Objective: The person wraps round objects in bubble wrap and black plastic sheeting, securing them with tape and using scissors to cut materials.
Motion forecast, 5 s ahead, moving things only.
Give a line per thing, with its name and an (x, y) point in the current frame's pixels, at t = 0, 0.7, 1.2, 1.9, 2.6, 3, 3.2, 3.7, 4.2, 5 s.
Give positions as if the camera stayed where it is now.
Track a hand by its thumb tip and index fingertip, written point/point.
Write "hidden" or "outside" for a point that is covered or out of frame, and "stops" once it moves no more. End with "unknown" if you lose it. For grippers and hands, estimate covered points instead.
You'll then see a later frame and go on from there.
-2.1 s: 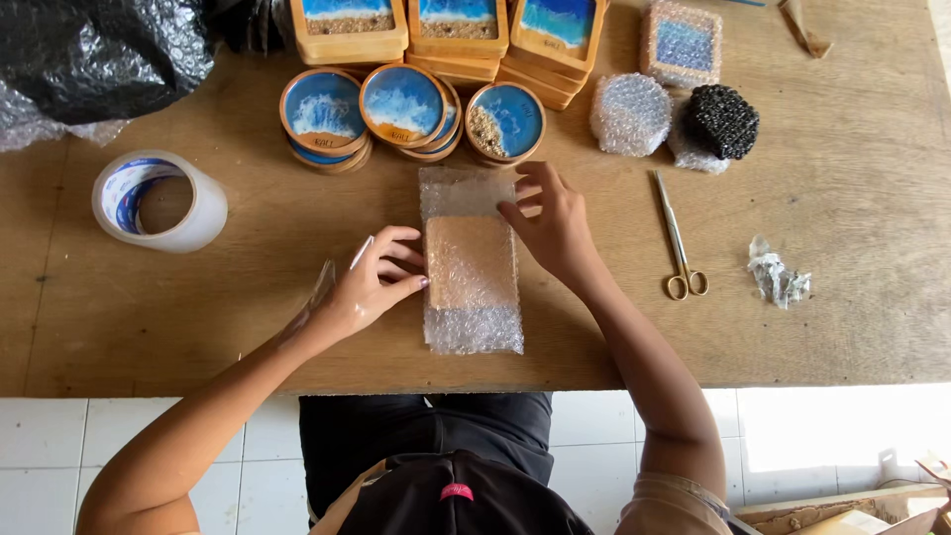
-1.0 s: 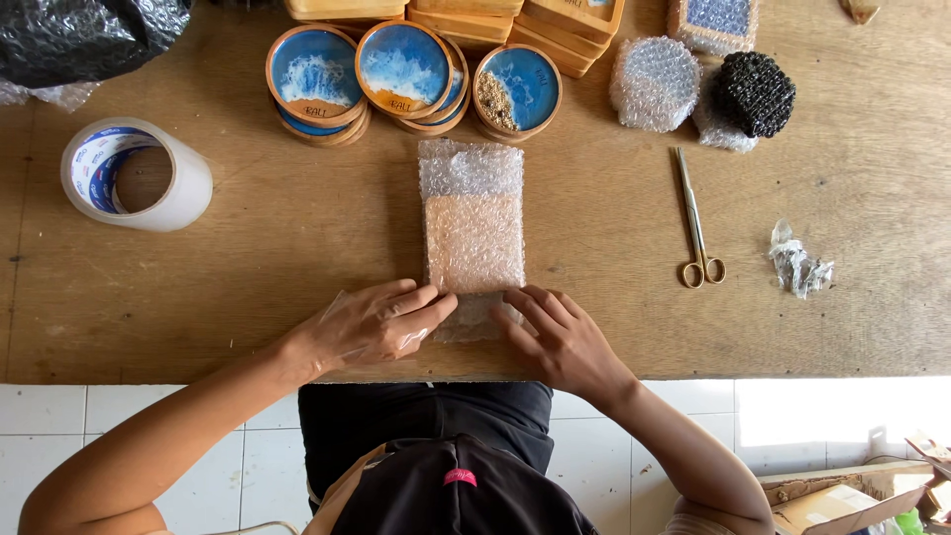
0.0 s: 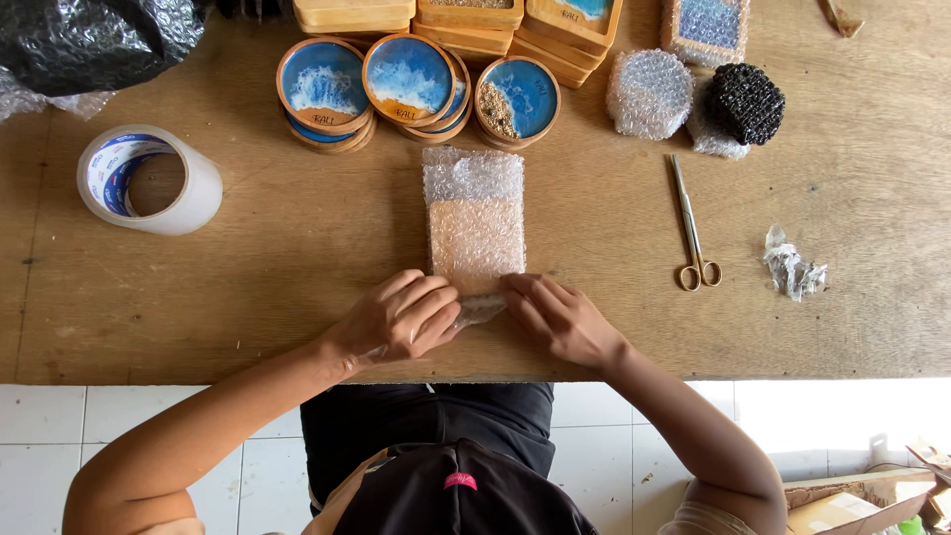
clear tape strip: hidden hidden hidden hidden (510, 274) (489, 285) (478, 280) (464, 281) hidden hidden
left hand: (463, 327)/(457, 311) (454, 278)/(461, 259) (490, 374)/(501, 294) (494, 373)/(480, 309) (465, 292)/(483, 261) (461, 289)/(480, 241) (460, 287)/(477, 234) (456, 287)/(476, 233) (460, 288)/(475, 230) (458, 288)/(467, 232)
right hand: (509, 302)/(505, 296) (500, 264)/(515, 255) (512, 254)/(504, 251) (433, 304)/(437, 294) (532, 285)/(536, 266) (517, 278)/(519, 278) (495, 280)/(505, 277) (476, 278)/(491, 278) (478, 276)/(493, 278) (482, 261)/(497, 260)

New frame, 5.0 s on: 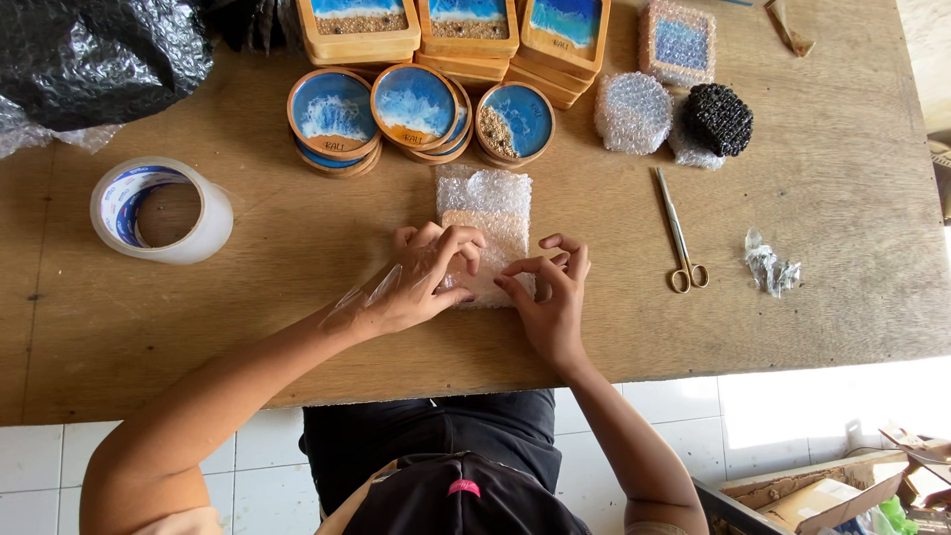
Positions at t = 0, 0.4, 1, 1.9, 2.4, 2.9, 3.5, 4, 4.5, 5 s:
square wooden coaster in clear bubble wrap: (484, 245) (483, 244) (482, 240) (483, 242) (485, 243) (489, 244) (484, 241) (487, 243) (495, 260) (494, 269)
left hand: (473, 300)/(481, 246) (470, 299)/(478, 248) (481, 304)/(487, 300) (463, 325)/(490, 306) (491, 300)/(513, 254) (477, 268)/(500, 236) (442, 230)/(430, 190) (467, 239)/(429, 177) (486, 269)/(472, 225) (477, 263)/(469, 238)
right hand: (496, 273)/(510, 271) (494, 269)/(508, 267) (495, 263)/(508, 263) (492, 267)/(531, 254) (522, 236)/(535, 221) (547, 246)/(555, 237) (522, 232)/(539, 206) (516, 233)/(538, 197) (521, 260)/(519, 229) (528, 255)/(538, 261)

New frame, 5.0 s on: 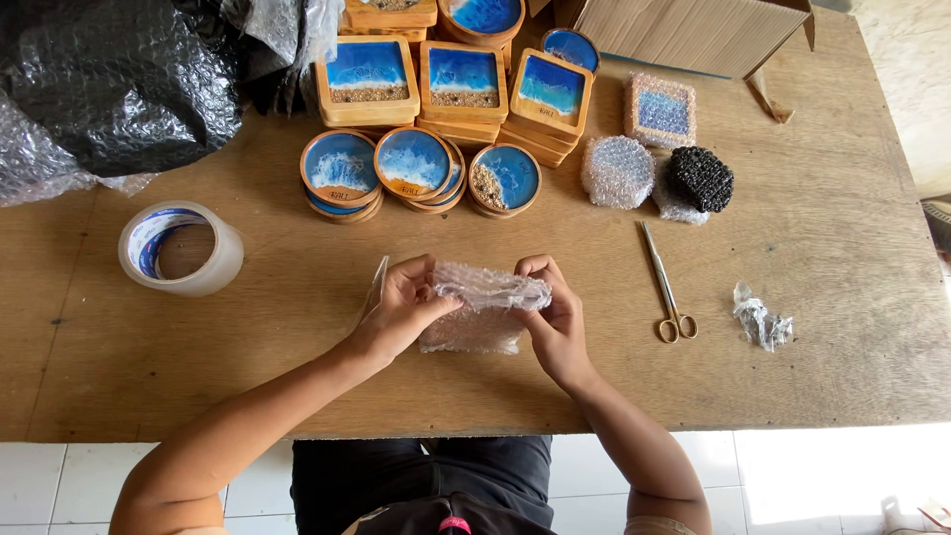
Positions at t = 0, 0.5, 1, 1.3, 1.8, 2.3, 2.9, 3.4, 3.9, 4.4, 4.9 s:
square wooden coaster in clear bubble wrap: (477, 311) (474, 308) (479, 318) (480, 321) (480, 327) (480, 334) (483, 337) (486, 341) (476, 336) (480, 322) (474, 314)
left hand: (463, 305)/(456, 281) (465, 288)/(458, 257) (453, 283)/(453, 263) (445, 285)/(448, 279) (458, 277)/(448, 267) (455, 296)/(456, 287) (443, 314)/(453, 312) (454, 347)/(446, 335) (440, 390)/(434, 345) (455, 322)/(467, 293) (453, 330)/(451, 303)
right hand: (508, 298)/(518, 304) (501, 300)/(503, 279) (498, 284)/(495, 268) (500, 282)/(482, 273) (492, 270)/(496, 254) (484, 290)/(481, 273) (509, 278)/(491, 276) (517, 309)/(505, 312) (467, 402)/(459, 315) (521, 359)/(461, 317) (461, 319)/(463, 309)

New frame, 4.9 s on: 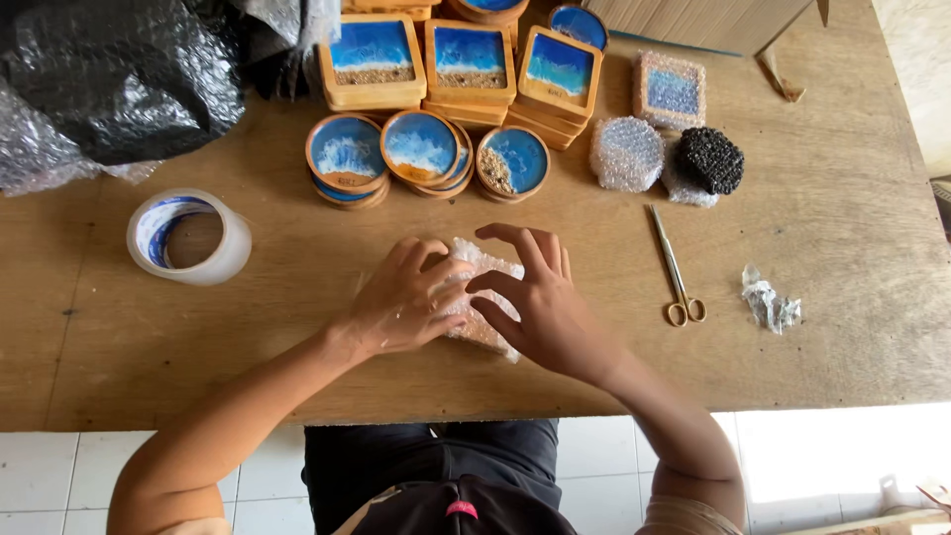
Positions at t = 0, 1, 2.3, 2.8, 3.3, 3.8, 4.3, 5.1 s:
square wooden coaster in clear bubble wrap: (483, 300) (454, 295) (469, 302) (467, 301) (475, 302) (485, 291) (491, 294) (508, 291)
left hand: (462, 316)/(459, 289) (458, 317)/(449, 296) (469, 332)/(468, 284) (469, 331)/(463, 278) (469, 333)/(457, 272) (476, 341)/(461, 265) (475, 313)/(485, 263) (454, 298)/(460, 248)
right hand: (472, 305)/(473, 295) (446, 312)/(454, 311) (466, 295)/(479, 280) (467, 296)/(486, 278) (471, 280)/(484, 267) (459, 319)/(447, 326) (467, 333)/(502, 265) (522, 318)/(548, 286)

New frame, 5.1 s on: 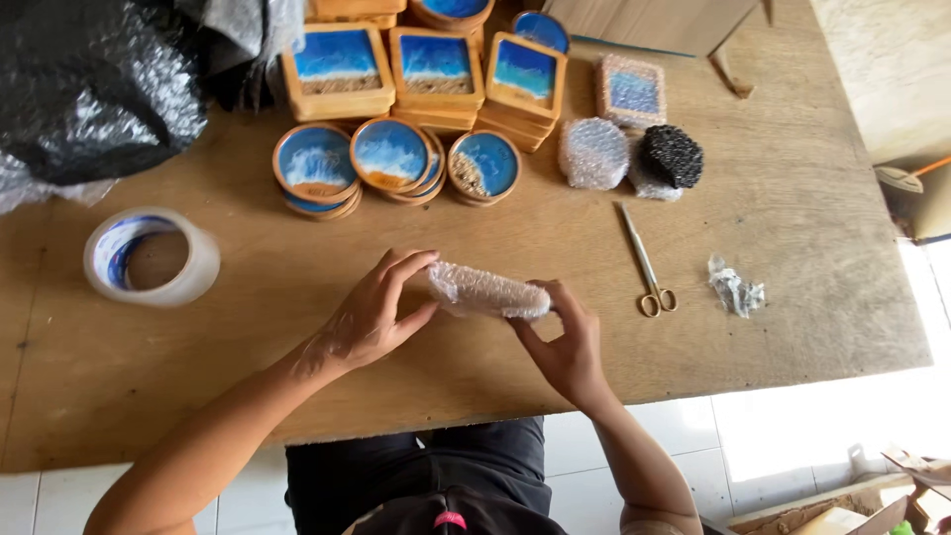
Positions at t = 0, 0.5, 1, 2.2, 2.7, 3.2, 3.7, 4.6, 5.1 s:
square wooden coaster in clear bubble wrap: (487, 291) (669, 68) (640, 79) stops
square wooden coaster with blue-green resin: (525, 76) (525, 76) (525, 76) (571, 279) (566, 295) stops
black bubble wrap sheet: (100, 92) (100, 92) (100, 92) (100, 92) (100, 92) (100, 92) (79, 55) (386, 16) (589, 53)
bundle of clear and black bubble wrap: (45, 156) (45, 156) (45, 156) (45, 156) outside outside outside (89, 112) (128, 141)
left hand: (434, 302)/(437, 252) (431, 292)/(440, 253) (419, 295)/(437, 258) outside outside outside (91, 167)/(71, 141) (28, 134)/(20, 124) outside
right hand: (503, 318)/(527, 285) (659, 82)/(660, 76) (648, 100)/(637, 95) (558, 321)/(584, 247) (455, 362)/(445, 274) (183, 227)/(128, 175) (122, 93)/(144, 97) (486, 47)/(504, 54) (703, 94)/(718, 78)

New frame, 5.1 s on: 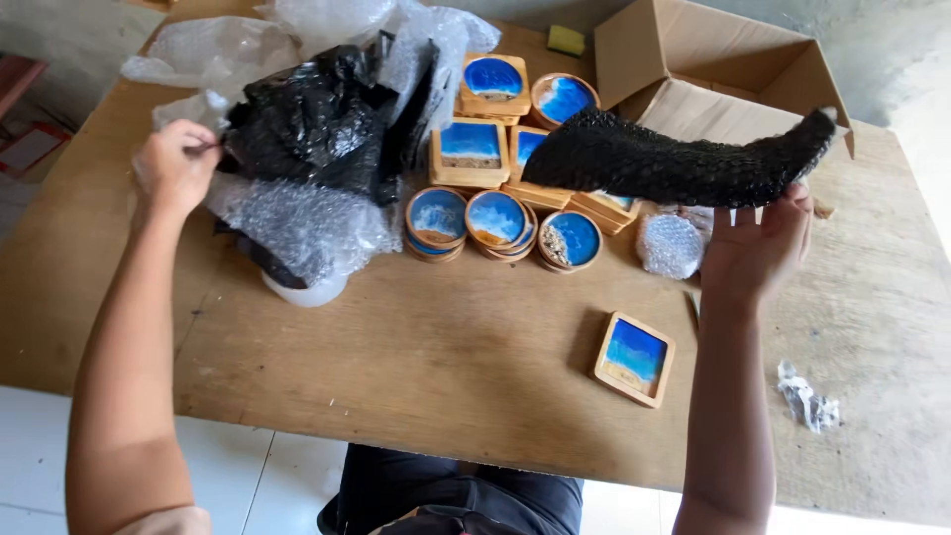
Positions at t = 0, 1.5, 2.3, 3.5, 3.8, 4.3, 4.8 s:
square wooden coaster with blue-green resin: (635, 358) (635, 358) (635, 358) (644, 188) (622, 179) stops
black bubble wrap sheet: (676, 163) (524, 349) (520, 351) (520, 355) (514, 354) stops
bundle of clear and black bubble wrap: (305, 178) (326, 187) stops
round blue resin coaster with pebbles: (569, 239) (569, 239) (569, 239) (569, 239) (569, 239) (568, 245) (560, 321)
left hand: (214, 149)/(216, 144) (468, 391)/(465, 384) (423, 391)/(418, 395) (450, 390)/(457, 369) (443, 387)/(445, 365) (446, 381)/(454, 364) (445, 379)/(452, 364)
right hand: (773, 207)/(787, 197) (503, 385)/(496, 340) (507, 384)/(510, 333) (614, 228)/(669, 171) (594, 221)/(654, 156) (554, 282)/(588, 229) (537, 349)/(564, 282)

